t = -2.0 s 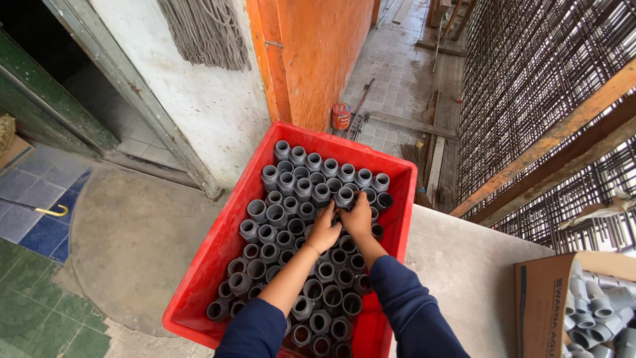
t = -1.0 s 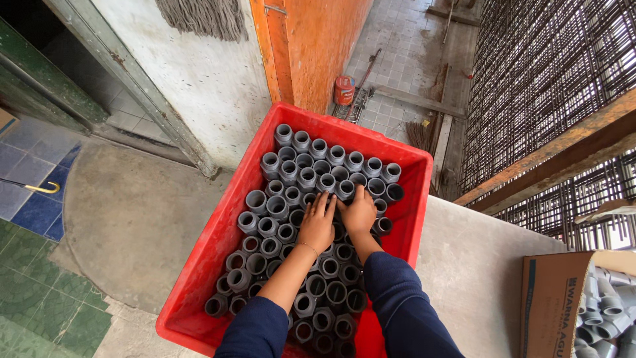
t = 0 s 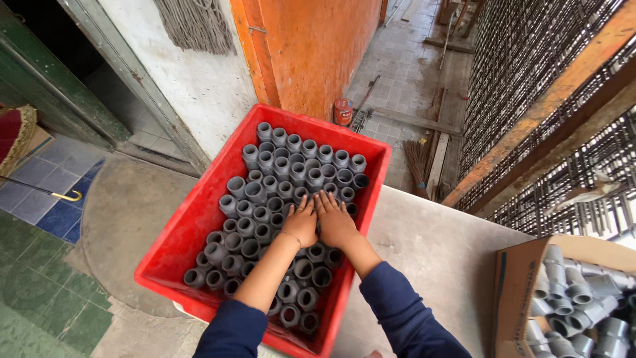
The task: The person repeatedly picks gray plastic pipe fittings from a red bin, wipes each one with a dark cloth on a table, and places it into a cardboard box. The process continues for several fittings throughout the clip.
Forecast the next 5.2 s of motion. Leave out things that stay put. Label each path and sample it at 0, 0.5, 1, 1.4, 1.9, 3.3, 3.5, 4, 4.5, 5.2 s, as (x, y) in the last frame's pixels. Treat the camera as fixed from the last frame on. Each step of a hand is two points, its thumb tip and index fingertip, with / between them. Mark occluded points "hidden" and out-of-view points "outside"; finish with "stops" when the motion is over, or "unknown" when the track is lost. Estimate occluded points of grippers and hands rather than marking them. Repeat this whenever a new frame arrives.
left hand: (318, 236)/(319, 206) (496, 312)/(499, 272) (548, 322)/(564, 282) (578, 276)/(574, 261) (577, 345)/(570, 300) outside/(385, 317) outside/(385, 315) (378, 356)/(383, 315) outside/(381, 311) outside/(381, 311)
right hand: (320, 234)/(318, 197) (505, 306)/(504, 265) outside/(592, 322) (532, 299)/(541, 263) (556, 337)/(560, 301) (385, 346)/(379, 325) (398, 331)/(393, 318) (379, 340)/(375, 325) (387, 355)/(383, 344) (391, 325)/(388, 314)

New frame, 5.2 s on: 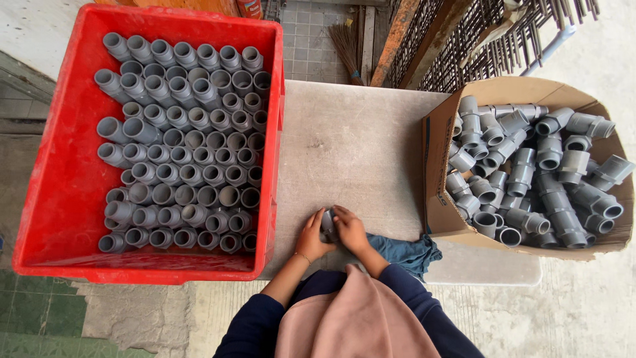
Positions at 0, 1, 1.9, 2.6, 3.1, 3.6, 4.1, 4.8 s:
right hand: (335, 216)/(331, 207) (322, 235)/(317, 218) (345, 248)/(335, 229) (338, 240)/(330, 222) (328, 242)/(316, 226) (336, 221)/(329, 209) (329, 249)/(314, 233) (350, 237)/(343, 222)

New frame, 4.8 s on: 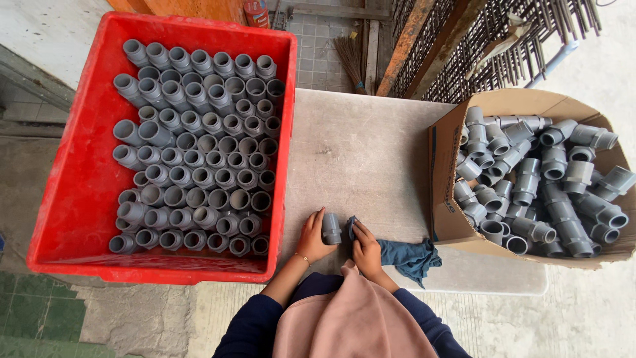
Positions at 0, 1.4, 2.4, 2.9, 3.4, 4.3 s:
right hand: (358, 239)/(351, 224) (345, 248)/(339, 233) (361, 235)/(360, 213) (355, 230)/(347, 208) (349, 241)/(333, 221) (349, 249)/(334, 233)

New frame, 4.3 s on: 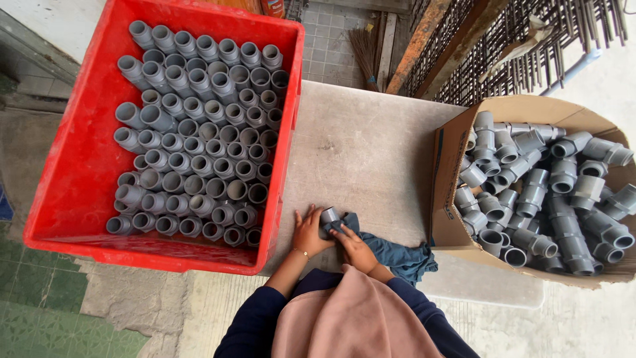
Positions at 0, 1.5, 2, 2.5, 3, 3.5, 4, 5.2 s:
gray plastic pipe fitting: (330, 219) (334, 223) (332, 222) (330, 226) (330, 228) (325, 225) (330, 225) (337, 229)
right hand: (345, 249)/(331, 232) (347, 224)/(339, 208) (354, 242)/(346, 232) (358, 242)/(347, 228) (355, 243)/(348, 229) (333, 233)/(324, 218) (354, 234)/(344, 224) (369, 237)/(359, 225)

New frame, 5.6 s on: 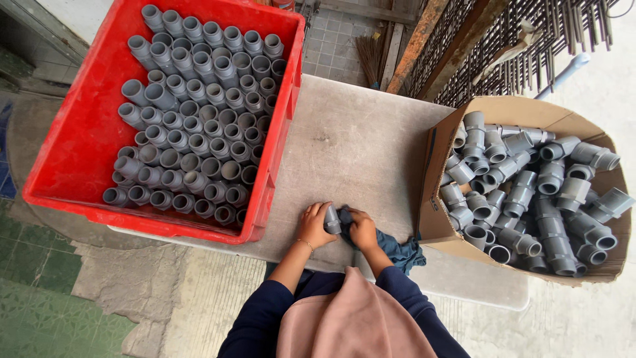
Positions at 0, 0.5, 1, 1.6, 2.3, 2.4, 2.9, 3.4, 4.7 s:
gray plastic pipe fitting: (332, 220) (330, 220) (329, 216) (267, 160) (246, 75) (246, 73) (246, 76) (241, 75) (241, 75)
left hand: (335, 237)/(332, 202) (335, 238)/(325, 200) (349, 223)/(330, 203) (270, 192)/(251, 152) (250, 105)/(249, 87) (252, 105)/(252, 88) (239, 101)/(240, 84) (236, 112)/(237, 76) (465, 207)/(491, 182)
right hand: (353, 221)/(344, 214) (353, 226)/(344, 216) (354, 235)/(346, 217) (278, 176)/(293, 143) (242, 86)/(256, 70) (240, 84)/(256, 69) (242, 88)/(257, 71) (250, 109)/(248, 71) (484, 210)/(506, 187)

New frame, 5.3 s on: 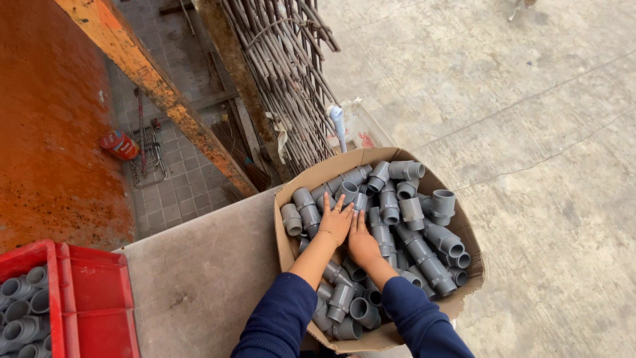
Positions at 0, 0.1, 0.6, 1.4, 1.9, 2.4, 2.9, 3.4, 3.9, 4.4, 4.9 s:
gray plastic pipe fitting: hidden hidden (350, 264) (257, 356) outside outside outside outside outside outside outside
dark blue cloth: (307, 357) (307, 357) (307, 357) (307, 357) outside outside outside outside outside outside outside
left hand: (346, 223)/(354, 210) (344, 229)/(351, 212) (352, 285)/(345, 249) outside/(247, 327) outside outside outside outside/(211, 355) outside/(210, 351) outside/(214, 354) outside/(215, 353)
right hand: (353, 240)/(356, 214) (353, 242)/(354, 217) (356, 275)/(352, 252) outside/(249, 336) outside outside/(222, 352) outside outside outside outside outside/(221, 356)

